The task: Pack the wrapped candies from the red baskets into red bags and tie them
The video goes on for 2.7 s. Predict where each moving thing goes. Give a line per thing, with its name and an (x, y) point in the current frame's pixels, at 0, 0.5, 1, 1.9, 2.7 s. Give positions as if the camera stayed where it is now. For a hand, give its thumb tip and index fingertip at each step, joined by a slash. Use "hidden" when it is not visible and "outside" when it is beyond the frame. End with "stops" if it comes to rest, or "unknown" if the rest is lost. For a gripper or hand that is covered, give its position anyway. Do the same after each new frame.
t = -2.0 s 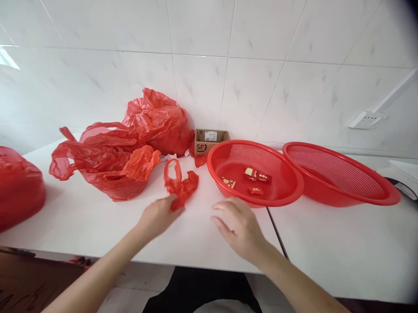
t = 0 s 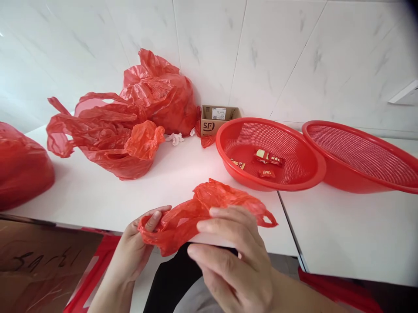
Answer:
small red plastic bag: (202, 211) (179, 226) (196, 223) (212, 214) (225, 217)
left hand: (162, 212)/(169, 210) (103, 215)/(105, 216) (190, 218)/(191, 214) (178, 211)/(187, 199) (191, 214)/(199, 193)
right hand: (204, 250)/(188, 250) (224, 228)/(212, 214) unknown

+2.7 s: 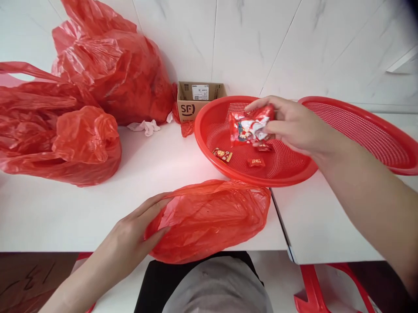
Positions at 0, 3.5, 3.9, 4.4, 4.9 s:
small red plastic bag: (209, 221) (201, 222) (196, 222) (195, 221) (181, 262)
red and white candy packet: (250, 126) (215, 212) (215, 212) (218, 204) (222, 232)
yellow wrapped candy: hidden (201, 198) (185, 218) (187, 220) (180, 262)
small red wrapped candy: (256, 162) (256, 162) (256, 162) (223, 183) (170, 216)
left hand: (167, 225)/(176, 198) (153, 245)/(162, 225) (146, 250)/(155, 232) unknown
right hand: (260, 132)/(243, 115) (197, 212)/(210, 187) (209, 200)/(206, 191) (262, 213)/(256, 202) (292, 221)/(274, 211)

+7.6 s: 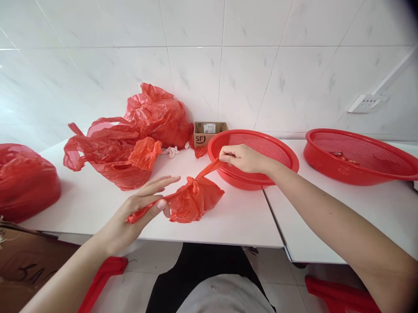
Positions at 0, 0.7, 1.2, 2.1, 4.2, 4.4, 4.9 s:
small red plastic bag: (194, 199) (201, 212) (195, 203) (199, 216) hidden hidden hidden
left hand: (166, 203)/(169, 217) (192, 182)/(193, 196) (192, 204)/(196, 200) (191, 193)/(192, 191) unknown
right hand: (221, 157)/(226, 164) (194, 167)/(188, 164) (207, 194)/(204, 185) (206, 184)/(201, 192) (240, 198)/(237, 197) (303, 160)/(303, 153) (344, 162)/(345, 164)

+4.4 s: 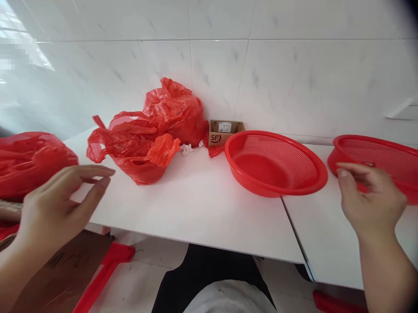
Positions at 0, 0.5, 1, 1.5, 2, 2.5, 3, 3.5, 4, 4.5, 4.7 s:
red plastic basket: (275, 164) (275, 164) (317, 162) (349, 156) stops
red plastic basket: (379, 165) (402, 168) (413, 93) (284, 165) (277, 161) (273, 159) stops
small red plastic bag: (163, 150) (163, 150) (163, 150) (163, 150) (165, 149) (207, 190) (229, 196) (207, 215) (213, 220) (196, 227) (196, 237)
left hand: (116, 183)/(120, 174) (205, 188)/(205, 182) (285, 178)/(285, 179) (179, 160)/(179, 165) (162, 142)/(154, 135) (190, 203)/(187, 211) (182, 215)/(176, 197) (163, 212)/(160, 210) (210, 215)/(211, 205) (187, 197)/(183, 196) (173, 200)/(171, 199)
right hand: (341, 172)/(340, 163) (381, 176)/(381, 177) (403, 157)/(403, 145) (302, 195)/(283, 189) (254, 185)/(246, 173) (227, 191)/(217, 184) (234, 203)/(233, 194) (278, 189)/(285, 198) (247, 192)/(250, 182) (208, 255)/(192, 264) (246, 225)/(236, 234)

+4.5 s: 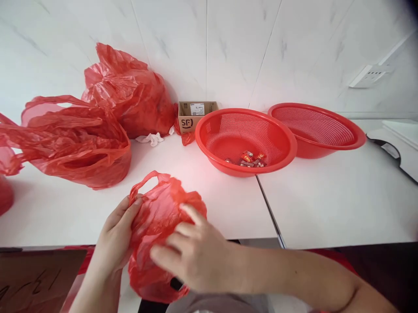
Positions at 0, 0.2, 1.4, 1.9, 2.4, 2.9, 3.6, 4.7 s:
small red plastic bag: (163, 230) (166, 239) (206, 215) (201, 205) (203, 207) (205, 209) (203, 211) (204, 207)
long red wrapped candy: hidden hidden (225, 148) (194, 205) stops
dark red candy packets: hidden hidden hidden hidden (232, 162) (222, 156) (201, 214) (201, 214)
dark red candy packet: hidden hidden hidden hidden hidden hidden (228, 164) (228, 137)
left hand: (145, 200)/(144, 199) (129, 207)/(129, 205) (188, 216)/(191, 198) (172, 211)/(162, 190) unknown
right hand: (170, 264)/(153, 277) (218, 217)/(210, 227) (222, 155)/(220, 156) (244, 207)/(222, 196) (241, 169)/(230, 167) (229, 161)/(223, 159) (254, 171)/(250, 168) (225, 145)/(227, 139)

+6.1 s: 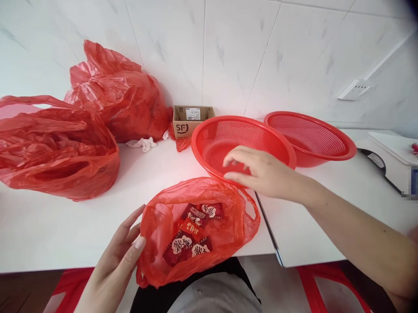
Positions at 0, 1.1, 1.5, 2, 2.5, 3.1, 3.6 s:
red plastic basket: (243, 150) (246, 152) (267, 143) stops
small red plastic bag: (196, 229) (195, 231) (194, 231) (196, 234) (186, 193) (127, 266) (150, 241)
right hand: (228, 175)/(226, 170) (247, 189)/(243, 177) (246, 201)/(240, 195) (256, 198)/(261, 201) (288, 96)/(292, 95) unknown

